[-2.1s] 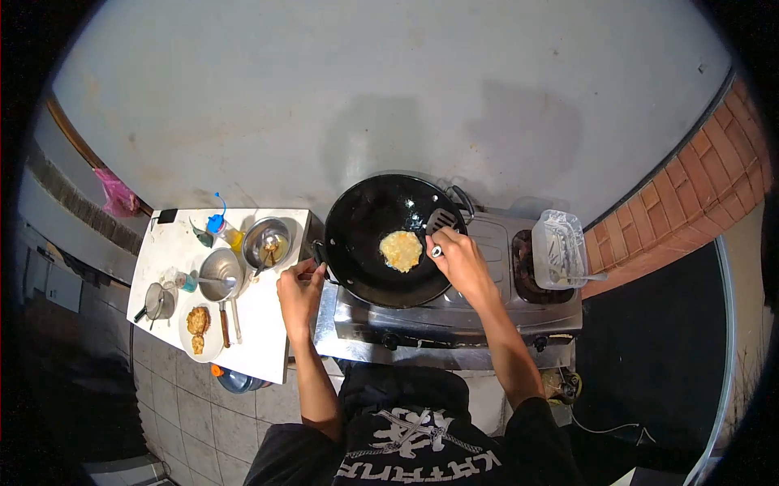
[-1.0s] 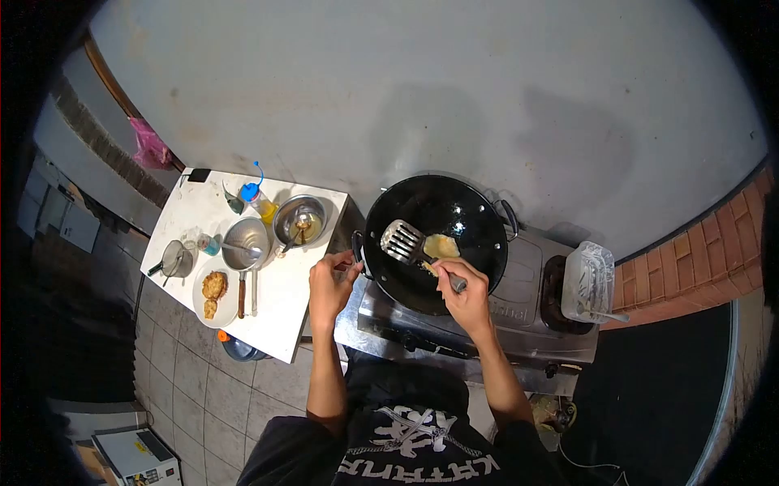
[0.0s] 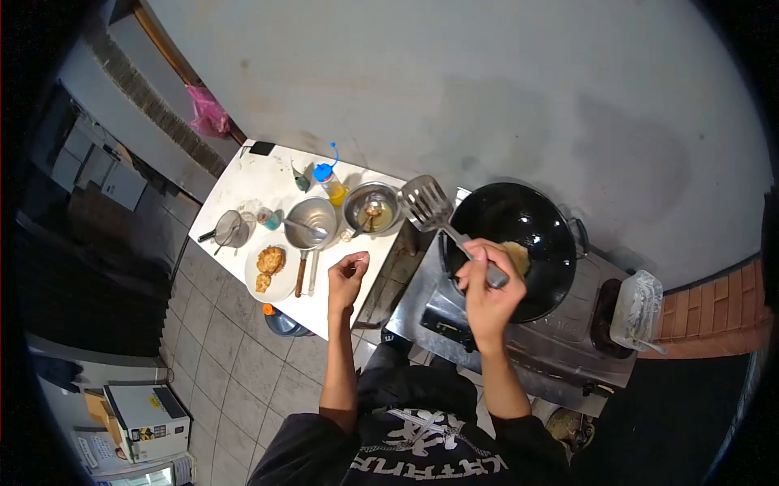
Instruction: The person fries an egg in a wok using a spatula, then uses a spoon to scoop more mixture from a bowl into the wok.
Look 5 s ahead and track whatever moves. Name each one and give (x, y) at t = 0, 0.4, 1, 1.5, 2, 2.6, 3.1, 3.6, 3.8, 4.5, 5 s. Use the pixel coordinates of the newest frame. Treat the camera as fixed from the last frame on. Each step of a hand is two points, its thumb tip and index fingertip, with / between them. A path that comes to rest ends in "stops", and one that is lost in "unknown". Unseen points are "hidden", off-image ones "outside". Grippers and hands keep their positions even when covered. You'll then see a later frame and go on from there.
slotted metal spatula: (444, 224) (370, 213) (368, 212) (370, 193) (425, 190) (530, 278) (530, 273) (536, 273) (536, 275) (538, 276) (542, 278)
metal spoon: (369, 217) (369, 217) (366, 224) (368, 220) (334, 228) (390, 213) (401, 220) (411, 223) (413, 223) (408, 228) (409, 228)
left hand: (368, 259)/(367, 255) (347, 242)/(347, 243) (360, 239)/(360, 236) (361, 243)/(362, 233) (350, 229)/(337, 219) (419, 230)/(418, 229) (443, 251)/(434, 243) (444, 253)/(439, 241) (440, 250)/(436, 238) stops
right hand: (475, 253)/(473, 246) (377, 224)/(378, 220) (369, 237)/(365, 225) (369, 223)/(368, 215) (439, 270)/(437, 256) (556, 304)/(549, 304) (541, 288)/(543, 299) (542, 283)/(550, 295) (543, 286)/(550, 297) (562, 274)/(554, 284) (559, 279)/(553, 291)

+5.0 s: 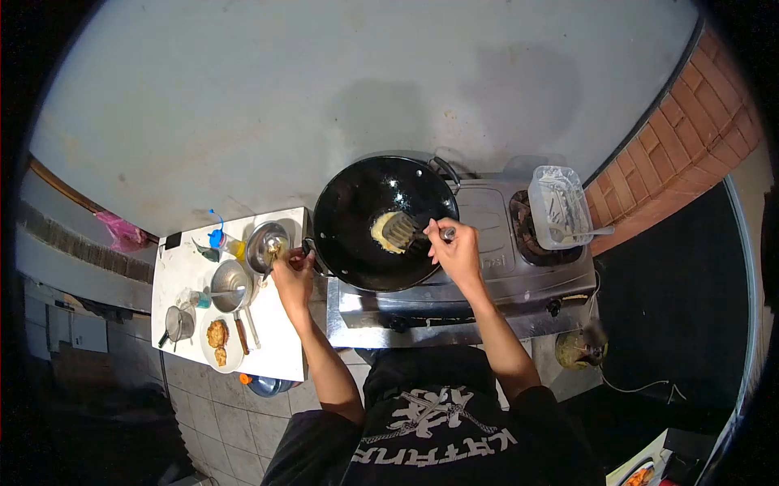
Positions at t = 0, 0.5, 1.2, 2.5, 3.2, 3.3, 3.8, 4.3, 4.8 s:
right hand: (429, 223)/(431, 238) (422, 236)/(427, 245) (426, 224)/(426, 234) (417, 245)/(421, 249) (414, 241)/(416, 249) (416, 243)/(419, 252) (442, 222)/(435, 230) (425, 233)/(421, 243) (424, 235)/(421, 246)

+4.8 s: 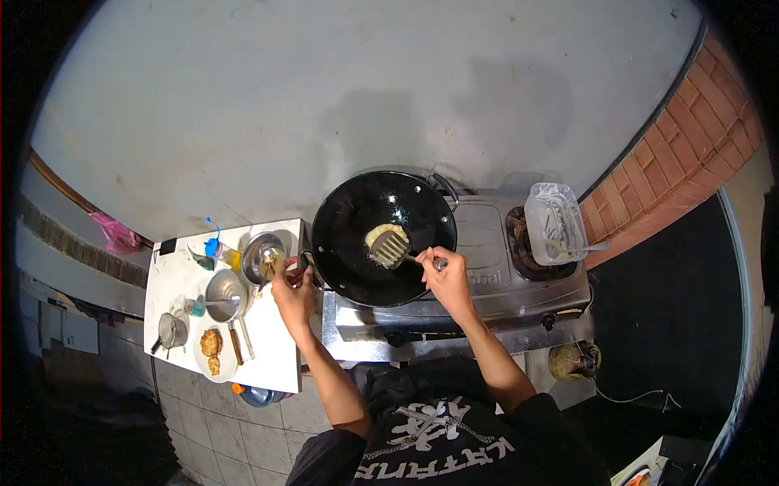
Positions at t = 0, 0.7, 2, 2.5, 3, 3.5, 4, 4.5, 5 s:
slotted metal spatula: (400, 254) (401, 241) (399, 242) (418, 245) (407, 246) (408, 242) (418, 259) (408, 255) (397, 253)
right hand: (423, 252)/(419, 262) (427, 234)/(424, 245) (418, 245)/(418, 251) (435, 238)/(434, 249) (419, 238)/(421, 246) (424, 244)/(425, 253) (436, 259)/(436, 268) (429, 254)/(426, 263) (411, 257)/(415, 267)

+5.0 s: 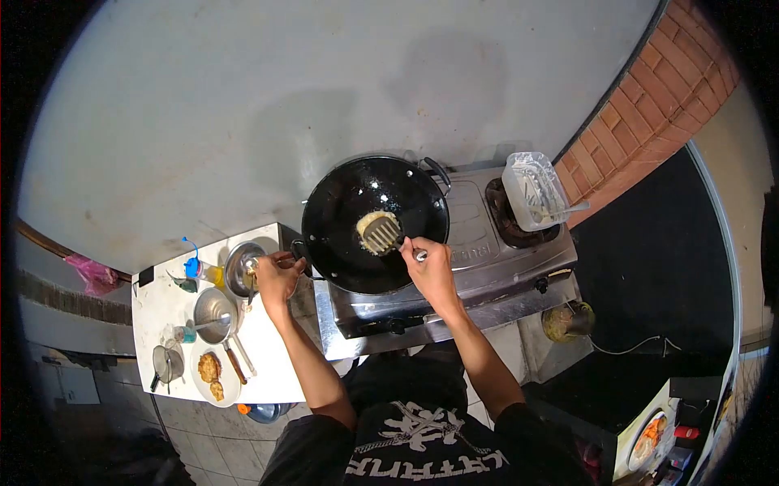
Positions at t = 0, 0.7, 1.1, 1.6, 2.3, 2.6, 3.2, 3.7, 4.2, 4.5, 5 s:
right hand: (406, 240)/(411, 251) (404, 244)/(409, 254) (407, 241)/(410, 251) (419, 230)/(420, 242) (413, 243)/(412, 251) (410, 242)/(410, 250) (405, 238)/(405, 249) (411, 241)/(411, 251) (406, 242)/(406, 254) (402, 245)/(403, 254) (407, 238)/(407, 249)

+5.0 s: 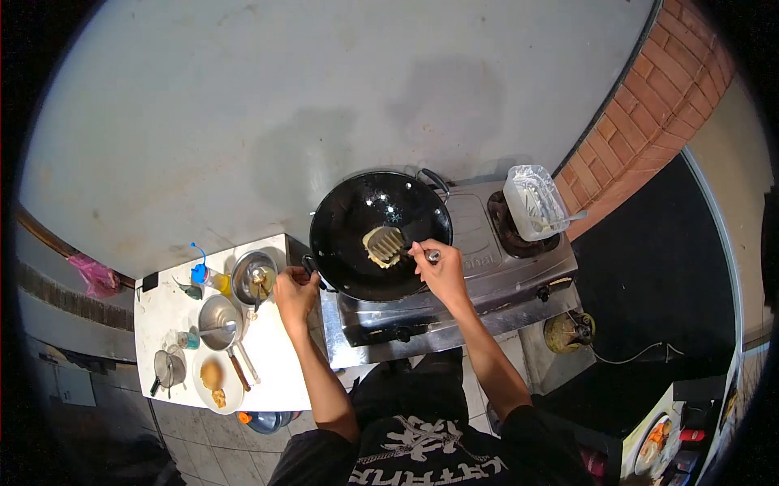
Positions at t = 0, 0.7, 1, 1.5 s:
slotted metal spatula: (398, 247) (403, 249) (389, 265) (387, 267)
right hand: (414, 246)/(414, 256) (421, 242)/(422, 254) (428, 236)/(420, 252) (410, 237)/(402, 252)

